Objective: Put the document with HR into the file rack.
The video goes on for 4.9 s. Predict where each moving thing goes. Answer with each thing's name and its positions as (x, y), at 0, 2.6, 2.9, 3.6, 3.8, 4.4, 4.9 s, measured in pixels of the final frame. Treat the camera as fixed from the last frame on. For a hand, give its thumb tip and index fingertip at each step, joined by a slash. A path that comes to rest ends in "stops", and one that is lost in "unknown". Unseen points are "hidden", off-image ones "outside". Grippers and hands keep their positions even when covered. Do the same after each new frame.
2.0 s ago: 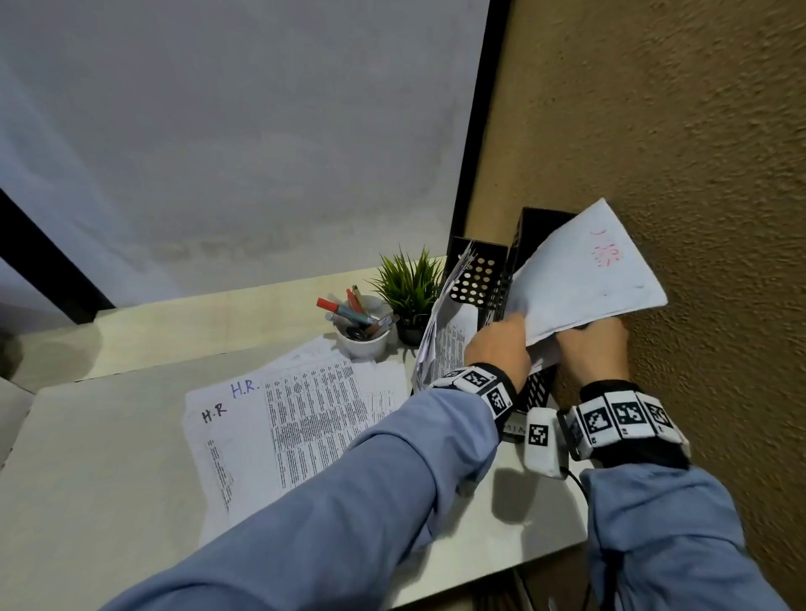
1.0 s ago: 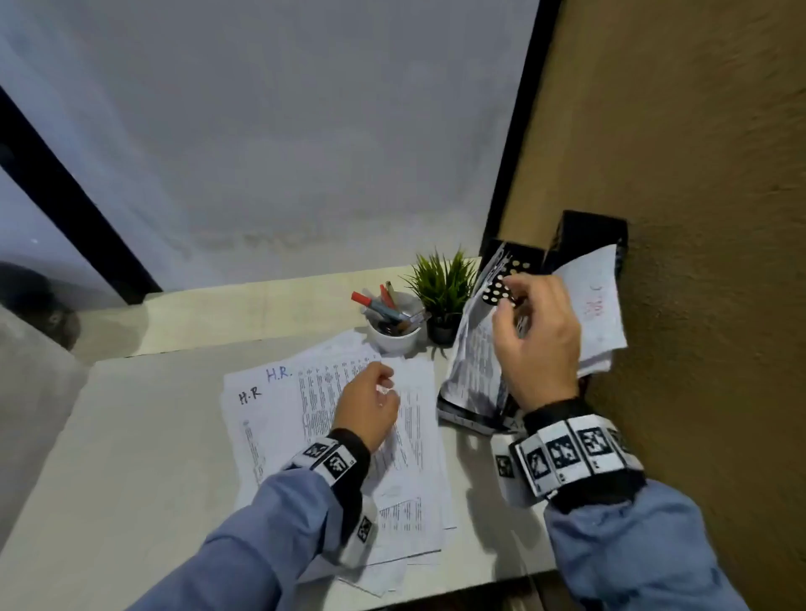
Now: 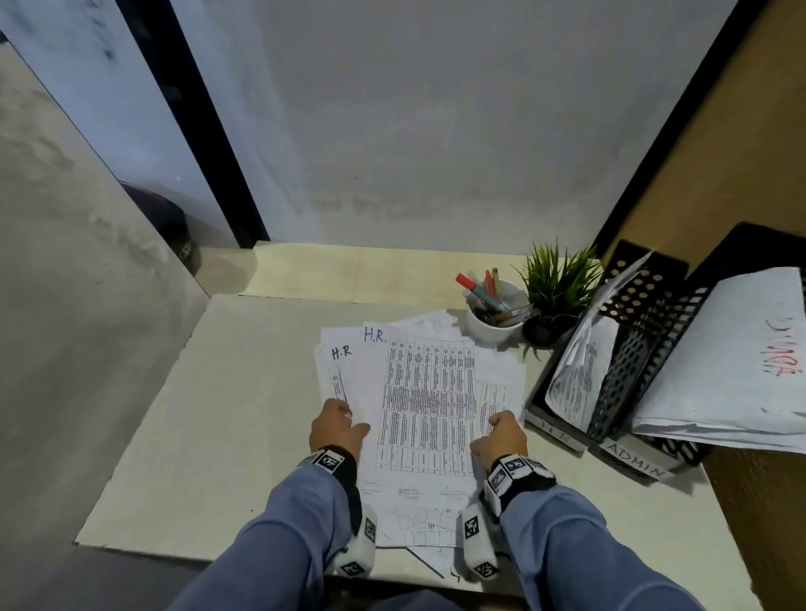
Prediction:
H.R. papers with blue heading: (426, 409) (426, 439) (428, 436) (440, 336) (433, 373) (549, 279) (630, 307)
left hand: (366, 426)/(349, 411) (351, 408)/(370, 401) (350, 430)/(365, 425) (383, 352)/(381, 341) (394, 394)/(388, 385) (501, 260)/(500, 269) (615, 267)/(608, 266)
right hand: (484, 446)/(488, 427) (474, 436)/(473, 424) (494, 423)/(491, 406) (487, 360)/(491, 342) (469, 400)/(472, 381) (579, 343)/(594, 347) (652, 312)/(641, 312)

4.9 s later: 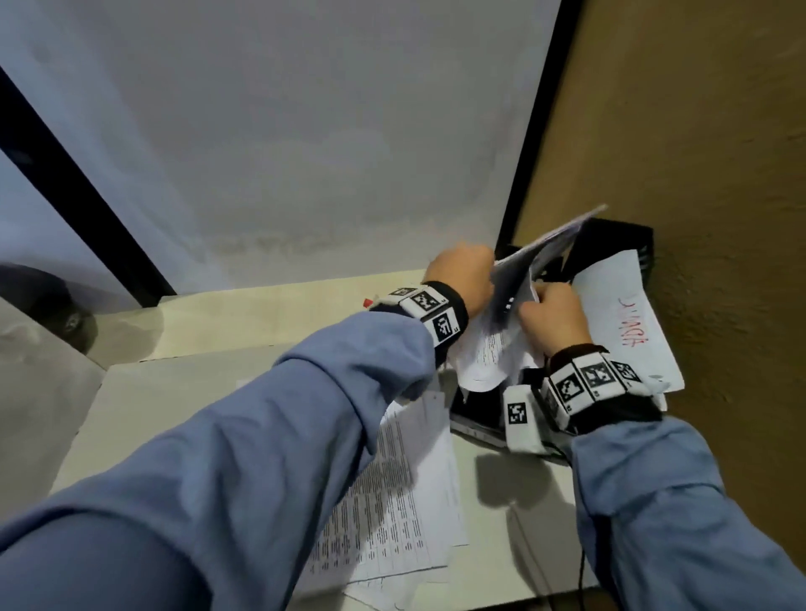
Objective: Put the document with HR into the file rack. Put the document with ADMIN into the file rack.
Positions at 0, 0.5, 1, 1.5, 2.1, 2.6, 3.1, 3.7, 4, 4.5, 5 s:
H.R. papers with blue heading: (506, 309) (508, 314) (491, 322) stops
ADMIN papers with red heading: (384, 491) (384, 491) (384, 491) (347, 490) (351, 482) (352, 492) (345, 488) (329, 401) (336, 418) (504, 294) (678, 279)
left hand: (485, 275)/(481, 275) (495, 317)/(494, 318) (325, 402)/(323, 398) (307, 482)/(292, 479) (293, 462)/(288, 474) (269, 468)/(266, 466) (261, 483)/(273, 478) (292, 418)/(289, 409) (310, 435)/(309, 438) (447, 314)/(453, 338) (568, 337)/(587, 294)
right hand: (526, 310)/(516, 311) (507, 337)/(504, 333) (399, 409)/(390, 412) (418, 461)/(423, 439) (412, 448)/(417, 438) (417, 456)/(416, 446) (411, 461)/(407, 445) (385, 375)/(374, 360) (386, 418)/(385, 426) (642, 331)/(675, 315) (635, 347)/(637, 341)

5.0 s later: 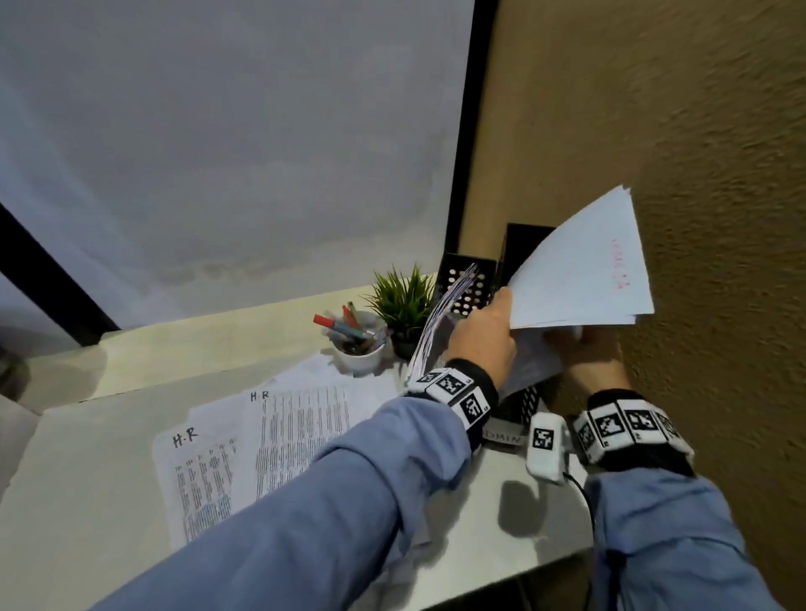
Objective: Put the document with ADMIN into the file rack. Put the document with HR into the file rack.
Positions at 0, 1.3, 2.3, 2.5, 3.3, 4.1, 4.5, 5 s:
ADMIN papers with red heading: (579, 271) (532, 330) stops
H.R papers with black heading: (302, 435) (302, 435) (304, 498) (324, 507) (295, 497) (294, 411) (328, 322) (369, 305)
left hand: (494, 330)/(508, 290) (266, 463)/(246, 455) (243, 540)/(266, 525) (207, 520)/(226, 495) (247, 520)/(263, 504) (262, 453)/(266, 452) (251, 355)/(265, 357) (322, 275)/(339, 283)
right hand: (556, 334)/(559, 330) (362, 437)/(365, 427) (365, 462)/(366, 452) (375, 447)/(367, 438) (358, 468)/(360, 454) (343, 418)/(336, 412) (390, 327)/(389, 318) (459, 343)/(459, 344)

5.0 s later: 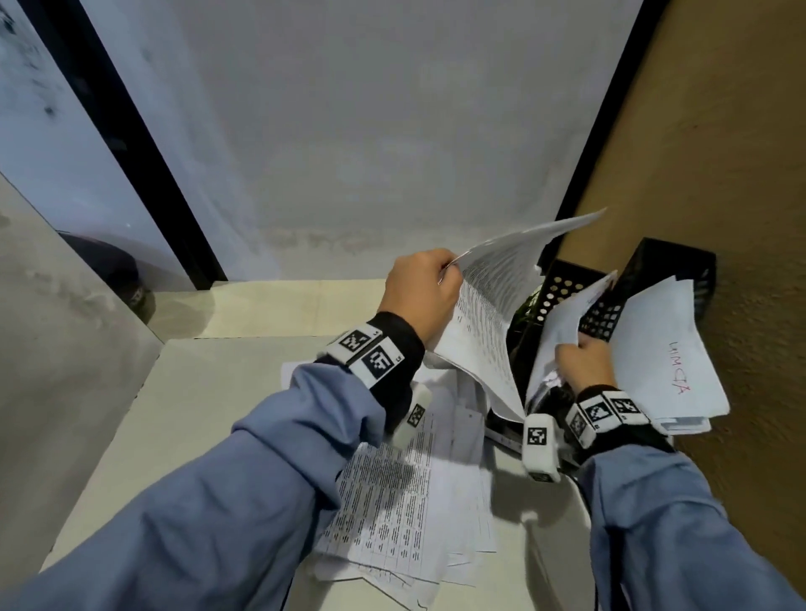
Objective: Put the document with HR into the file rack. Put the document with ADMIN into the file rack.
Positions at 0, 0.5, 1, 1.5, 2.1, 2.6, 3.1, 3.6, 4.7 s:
H.R papers with black heading: (494, 302) (559, 301) (547, 325) (534, 337) stops
Admin papers with red heading: (390, 491) (390, 491) (390, 491) (390, 491) (374, 479) (386, 485) (395, 492) (392, 479) (399, 410)
left hand: (451, 263)/(463, 274) (531, 262)/(529, 276) (522, 350)/(527, 340) (344, 428)/(330, 423) (330, 470)/(321, 463) (331, 480)/(338, 474) (346, 460)/(337, 447) (303, 480)/(322, 472) (375, 424)/(372, 418)
right hand: (568, 358)/(571, 359) (600, 314)/(606, 317) (528, 362)/(536, 353) (439, 433)/(434, 434) (427, 467)/(447, 456) (455, 455)/(450, 451) (456, 474)/(450, 468) (465, 464)/(458, 460) (439, 419)/(440, 404)

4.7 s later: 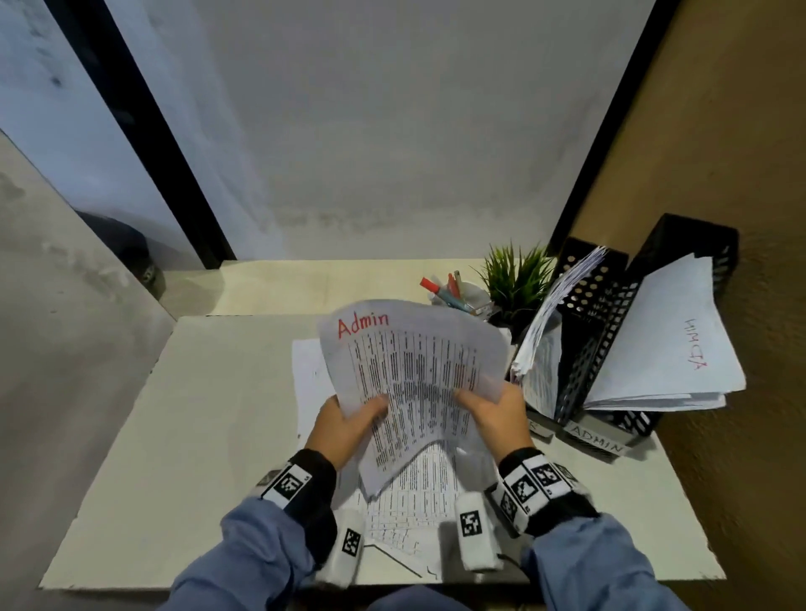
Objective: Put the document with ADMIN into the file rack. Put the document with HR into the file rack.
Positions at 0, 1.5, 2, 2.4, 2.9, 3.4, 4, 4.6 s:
Admin papers with red heading: (413, 384) (660, 311) (685, 330) stops
H.R papers with red heading: (416, 498) (416, 498) (416, 498) (416, 498) (409, 430) (407, 436) (409, 455) (398, 358)
left hand: (390, 397)/(387, 391) (641, 387)/(624, 352) (454, 354)/(456, 361) (345, 431)/(325, 420) (349, 451)/(355, 445) (336, 417)/(337, 427) (345, 456)/(354, 453) (358, 373)/(353, 361)
right hand: (454, 392)/(456, 378) (705, 333)/(707, 329) (640, 301)/(630, 287) (464, 437)/(460, 439) (451, 439)/(479, 420) (471, 422)/(470, 410) (463, 434)/(463, 415) (448, 353)/(450, 340)

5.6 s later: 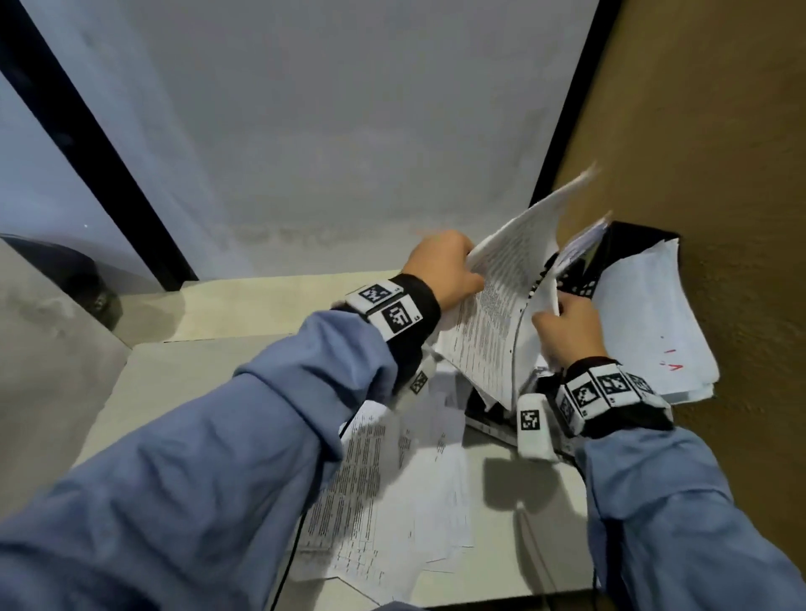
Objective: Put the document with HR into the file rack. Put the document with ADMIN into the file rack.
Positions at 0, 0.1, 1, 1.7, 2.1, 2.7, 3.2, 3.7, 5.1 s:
H.R papers with red heading: (504, 296) (518, 295) (510, 317) stops
ADMIN papers with red heading: (365, 491) (365, 491) (365, 491) (365, 491) (364, 479) (369, 485) (369, 488) (371, 492) (349, 422)
left hand: (478, 274)/(472, 270) (497, 278)/(489, 276) (355, 360)/(359, 361) (300, 458)/(286, 442) (293, 476)/(311, 473) (326, 449)/(323, 435) (301, 480)/(313, 475) (319, 451)/(293, 450) (318, 418)/(315, 398)
right hand: (543, 318)/(536, 317) (545, 308)/(537, 306) (439, 356)/(433, 343) (405, 460)/(422, 439) (418, 456)/(421, 423) (425, 468)/(416, 456) (430, 448)/(428, 434) (433, 457)/(424, 451) (402, 398)/(401, 385)

